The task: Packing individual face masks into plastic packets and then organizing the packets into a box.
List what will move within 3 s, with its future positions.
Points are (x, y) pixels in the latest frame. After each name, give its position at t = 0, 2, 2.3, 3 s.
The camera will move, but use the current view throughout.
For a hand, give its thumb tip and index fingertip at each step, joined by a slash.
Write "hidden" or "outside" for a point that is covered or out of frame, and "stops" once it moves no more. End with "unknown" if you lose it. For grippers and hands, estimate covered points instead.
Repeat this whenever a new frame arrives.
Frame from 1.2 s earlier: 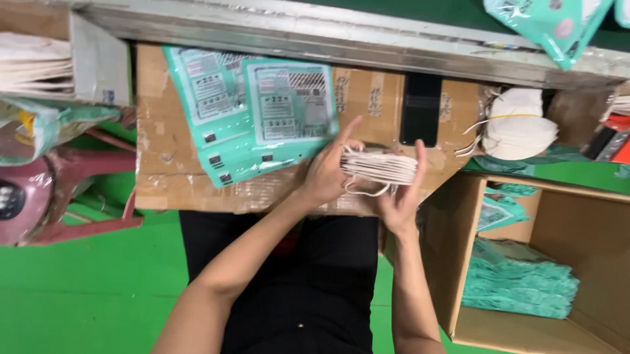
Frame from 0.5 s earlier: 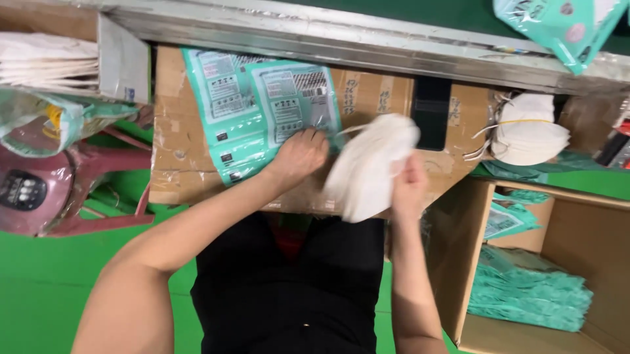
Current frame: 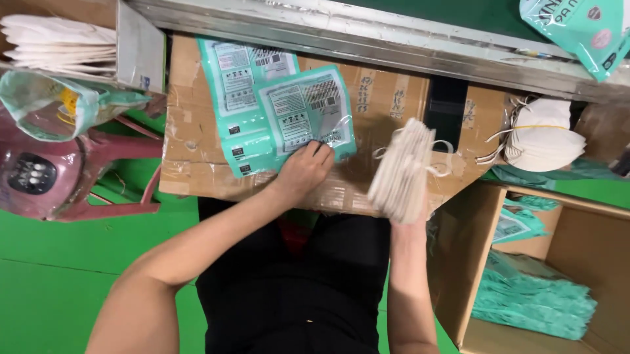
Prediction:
stack of white face masks: (404, 172) (261, 180) (298, 187) (358, 198)
teal plastic packet: (307, 114) (260, 177) (362, 170) (361, 190)
left hand: (319, 166)/(326, 154) (319, 231)/(310, 210) (309, 206)/(300, 196) (309, 192)/(316, 181)

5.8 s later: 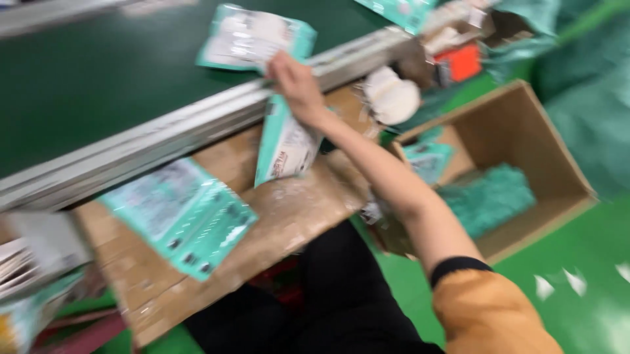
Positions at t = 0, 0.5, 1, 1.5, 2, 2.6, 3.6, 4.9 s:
stack of white face masks: (295, 146) (193, 40) (142, 50) (266, 20) stops
teal plastic packet: (289, 143) (192, 34) (132, 50) (254, 26) stops
stack of white face masks: outside outside outside hidden hidden (24, 86) (285, 173) (259, 178)
pile of empty teal packets: (192, 224) (192, 224) (192, 224) (177, 219) (179, 221) (173, 238) stops
filled teal mask packet: (256, 39) (256, 39) (241, 45) (337, 3) stops
right hand: (277, 60)/(272, 72) outside (214, 88)/(185, 61) (273, 85)/(260, 75) (206, 198)/(207, 168) (238, 176)/(229, 165) (298, 191)/(303, 136) (279, 161)/(272, 147)

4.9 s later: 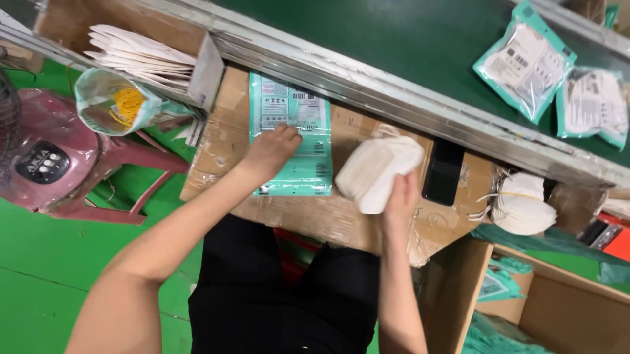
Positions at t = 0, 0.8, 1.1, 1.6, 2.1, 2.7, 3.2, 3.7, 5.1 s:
stack of white face masks: (380, 172) (353, 181) (358, 174) (372, 144) (356, 206) (382, 238) (365, 233) (499, 62) (486, 81)
teal plastic packet: (290, 116) (333, 134) (340, 128) (361, 141) (354, 201) (385, 233) (368, 227) (499, 59) (486, 83)
stack of white face masks: hidden hidden hidden hidden hidden hidden hidden outside (420, 211)
left hand: (289, 148)/(296, 140) (337, 185)/(343, 179) (339, 180)/(335, 167) (364, 209)/(366, 203) (393, 211)/(400, 190) (355, 199)/(355, 201) (368, 207)/(366, 206) (288, 72)/(276, 23) (386, 230)/(389, 171)
right hand: (398, 172)/(401, 156) (365, 173)/(374, 165) (370, 174)/(379, 167) (384, 188)/(379, 180) (383, 218)/(399, 209) (437, 209)/(438, 207) (389, 216)/(391, 210) (471, 102)/(505, 86) (388, 225)/(433, 192)

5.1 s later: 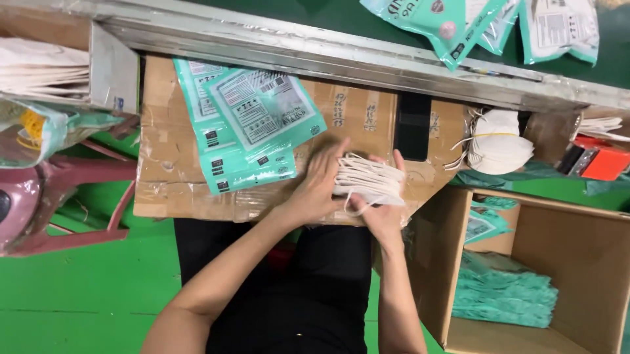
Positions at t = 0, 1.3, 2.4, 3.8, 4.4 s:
stack of white face masks: (370, 180) (303, 181) (124, 180) (376, 192) (370, 161)
left hand: (354, 199)/(344, 138) (298, 184)/(314, 178) (189, 184)/(201, 168) (351, 208)/(341, 154) (289, 149)/(289, 142)
right hand: (354, 194)/(395, 151) (337, 190)/(341, 174) (212, 134)/(205, 121) (355, 203)/(394, 159) (382, 160)/(385, 146)

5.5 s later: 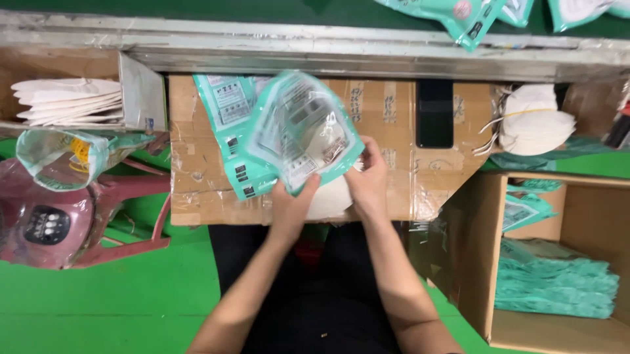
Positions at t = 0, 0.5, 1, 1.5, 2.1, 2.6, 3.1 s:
stack of white face masks: (328, 167) (325, 122) (314, 188) (346, 208) (340, 210) (337, 208) (349, 212)
teal plastic packet: (300, 131) (318, 128) (310, 184) (346, 200) (342, 201) (332, 204) (340, 204)
left hand: (308, 174)/(296, 162) (338, 194)/(337, 178) (332, 187)/(331, 169) (304, 185)/(302, 178) (317, 191)/(315, 186) (331, 201)/(326, 198) (322, 185)/(321, 177)
right hand: (334, 157)/(343, 140) (338, 169)/(336, 164) (352, 189)/(358, 171) (389, 163)/(389, 161) (363, 184)/(368, 185) (348, 199)/(353, 190) (407, 196)/(413, 189)

